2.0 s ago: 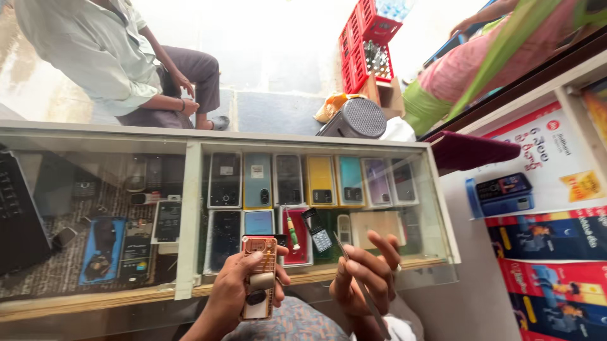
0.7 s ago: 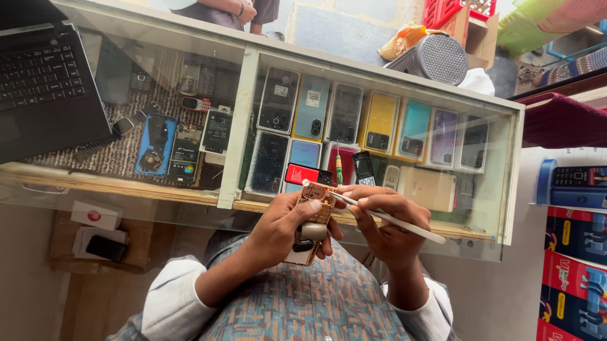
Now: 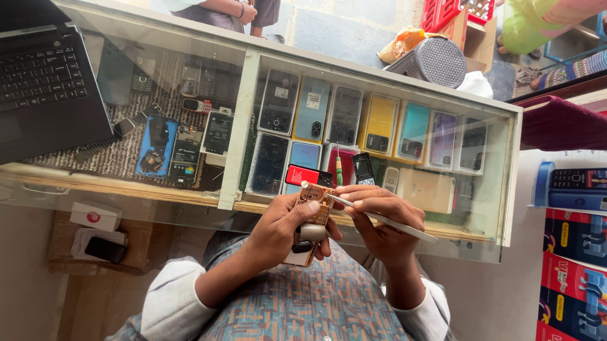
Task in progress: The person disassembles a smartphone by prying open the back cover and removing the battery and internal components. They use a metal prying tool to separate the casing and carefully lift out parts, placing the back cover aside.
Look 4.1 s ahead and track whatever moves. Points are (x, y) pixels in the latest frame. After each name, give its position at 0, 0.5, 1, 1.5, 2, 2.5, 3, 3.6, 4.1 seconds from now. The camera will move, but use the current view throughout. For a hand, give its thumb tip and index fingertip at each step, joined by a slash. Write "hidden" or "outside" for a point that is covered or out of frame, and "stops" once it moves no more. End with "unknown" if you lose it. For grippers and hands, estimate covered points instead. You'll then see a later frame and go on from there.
metal tweezers (prying tool): (383, 219) (385, 222) (389, 222) (393, 227) (391, 233) (394, 227) (395, 227) (391, 224) (387, 236)
right hand: (349, 206)/(357, 201) (350, 208)/(358, 203) (351, 209)/(360, 205) (356, 211)/(367, 206) (349, 212)/(359, 209) (354, 210)/(368, 208) (356, 210)/(369, 206) (354, 210)/(368, 205) (348, 214)/(360, 209)

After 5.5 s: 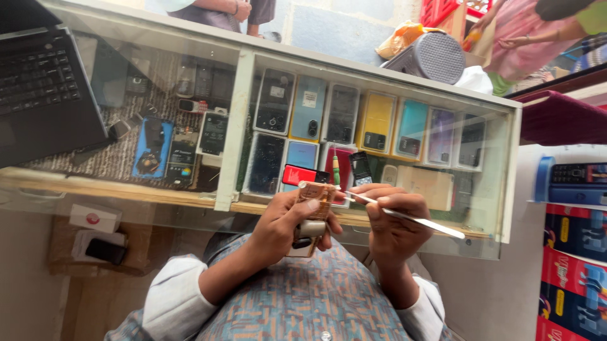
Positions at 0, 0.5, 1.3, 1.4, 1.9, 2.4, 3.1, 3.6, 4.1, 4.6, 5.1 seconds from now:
rose-gold opened phone body: (309, 220) (302, 219) (308, 223) (308, 223) (310, 225) (308, 224) (307, 221) (293, 195) (295, 182) (300, 180) (308, 188)
metal tweezers (prying tool): (405, 215) (377, 227) (377, 231) (375, 232) (375, 245) (375, 236) (367, 252) (349, 190) (325, 181) (329, 177) (337, 179)
left hand: (314, 198)/(340, 196) (304, 193)/(335, 188) (308, 201)/(340, 192) (308, 201)/(340, 192) (309, 199)/(341, 196) (306, 197)/(337, 196) (306, 195)/(340, 191) (279, 173)/(312, 165) (281, 168)/(300, 164) (292, 172)/(302, 167) (300, 183)/(311, 184)
right hand: (369, 205)/(380, 199) (340, 221)/(346, 206) (340, 215)/(346, 203) (340, 214)/(345, 204) (336, 222)/(344, 213) (338, 214)/(345, 208) (332, 226)/(345, 215) (349, 191)/(333, 195) (315, 198)/(311, 198) (320, 191)/(318, 193) (329, 190)/(322, 192)

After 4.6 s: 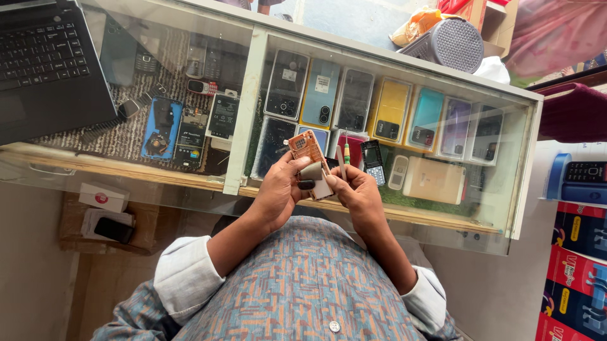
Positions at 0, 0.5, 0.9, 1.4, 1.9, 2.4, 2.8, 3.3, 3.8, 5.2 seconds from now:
rose-gold opened phone body: (311, 166) (319, 175) (312, 179) (310, 180) (305, 184) (302, 193) (301, 196) (301, 196) (301, 163) (302, 170)
metal tweezers (prying tool): (340, 165) (348, 167) (338, 170) (332, 169) (328, 172) (328, 182) (336, 190) (338, 192) (339, 175) (304, 219)
left hand: (303, 158)/(313, 154) (311, 170)/(321, 171) (304, 171)/(314, 174) (309, 177)/(315, 177) (302, 180)/(307, 180) (299, 189)/(305, 188) (299, 194)/(305, 193) (299, 192)/(304, 192) (282, 154)/(300, 147) (276, 136)/(320, 158)
right hand: (331, 178)/(328, 180) (340, 178)/(332, 179) (333, 180)/(321, 182) (329, 180)/(318, 184) (324, 182)/(311, 187) (318, 198)/(312, 200) (322, 215)/(312, 205) (321, 213)/(313, 202) (316, 187)/(316, 172) (305, 196)/(300, 183)

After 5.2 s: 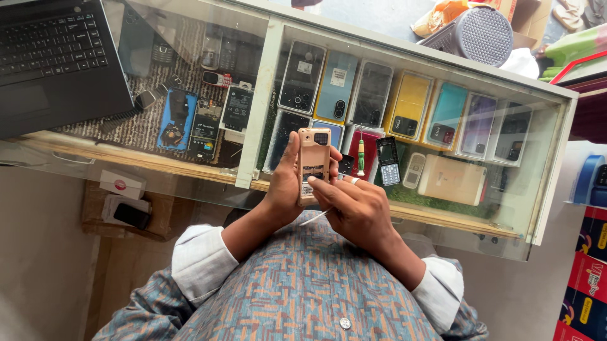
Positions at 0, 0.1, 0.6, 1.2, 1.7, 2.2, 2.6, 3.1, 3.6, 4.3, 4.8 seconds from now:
metal tweezers (prying tool): (315, 217) (312, 217) (317, 214) (368, 193) (368, 190) (362, 188) (360, 188) (358, 184) (357, 189) (362, 184) (312, 202)
left hand: (289, 132)/(333, 155) (291, 131)/(335, 155) (303, 131)/(340, 157) (275, 129)/(330, 148) (306, 139)/(343, 158) (309, 137)/(343, 153) (309, 139)/(341, 150) (308, 137)/(337, 146) (308, 139)/(339, 150) (304, 138)/(335, 151) (295, 136)/(332, 151)
right hand: (316, 194)/(312, 180) (313, 192)/(308, 178) (314, 193)/(313, 187) (368, 200)/(349, 180) (335, 204)/(333, 188) (333, 200)/(330, 184) (332, 195)/(329, 186) (329, 193)/(335, 187) (325, 194)/(328, 186) (332, 193)/(335, 190) (313, 196)/(306, 178)

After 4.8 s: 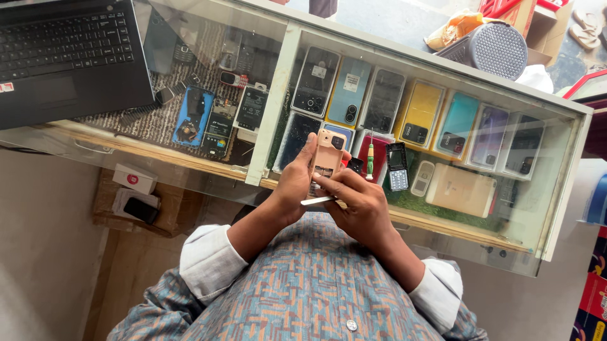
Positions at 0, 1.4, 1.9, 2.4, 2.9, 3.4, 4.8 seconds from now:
rose-gold opened phone body: (326, 167) (306, 157) (308, 183) (313, 182) (308, 179) (306, 177) (299, 178)
metal tweezers (prying tool): (321, 200) (383, 214) (376, 220) (367, 235) (368, 227) (365, 226) (370, 211)
left hand: (308, 134)/(343, 152) (288, 188)/(300, 135) (311, 231)/(305, 165) (317, 230)/(310, 166) (315, 222)/(304, 160) (312, 217)/(300, 152) (299, 213)/(300, 149)
right hand: (322, 193)/(315, 176) (350, 197)/(353, 183) (342, 201)/(347, 189) (335, 205)/(341, 195) (338, 201)/(340, 193) (337, 197)/(335, 190) (338, 196)/(341, 189)

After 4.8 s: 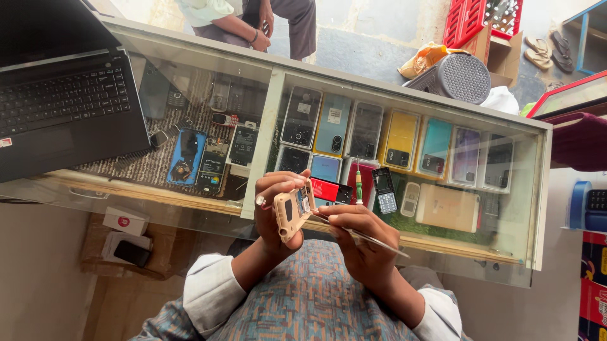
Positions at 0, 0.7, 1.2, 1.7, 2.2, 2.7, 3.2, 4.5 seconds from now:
rose-gold opened phone body: (294, 209) (294, 204) (291, 201) (290, 200) (292, 194) (293, 185) (297, 186) (312, 191)
metal tweezers (prying tool): (362, 236) (352, 255) (358, 239) (358, 254) (361, 259) (351, 221) (345, 205) (334, 182)
left hand: (296, 243)/(292, 182) (294, 234)/(287, 180) (289, 231)/(285, 177) (285, 229)/(284, 176) (276, 219)/(290, 168) (266, 184)/(299, 160) (270, 173)/(305, 165) (296, 176)/(320, 173)
right hand: (331, 223)/(333, 217) (323, 226)/(324, 221) (326, 222)/(327, 216) (327, 226)/(326, 222) (328, 227)/(324, 225) (321, 212)/(322, 210) (319, 206)/(325, 204) (318, 195)/(318, 187)

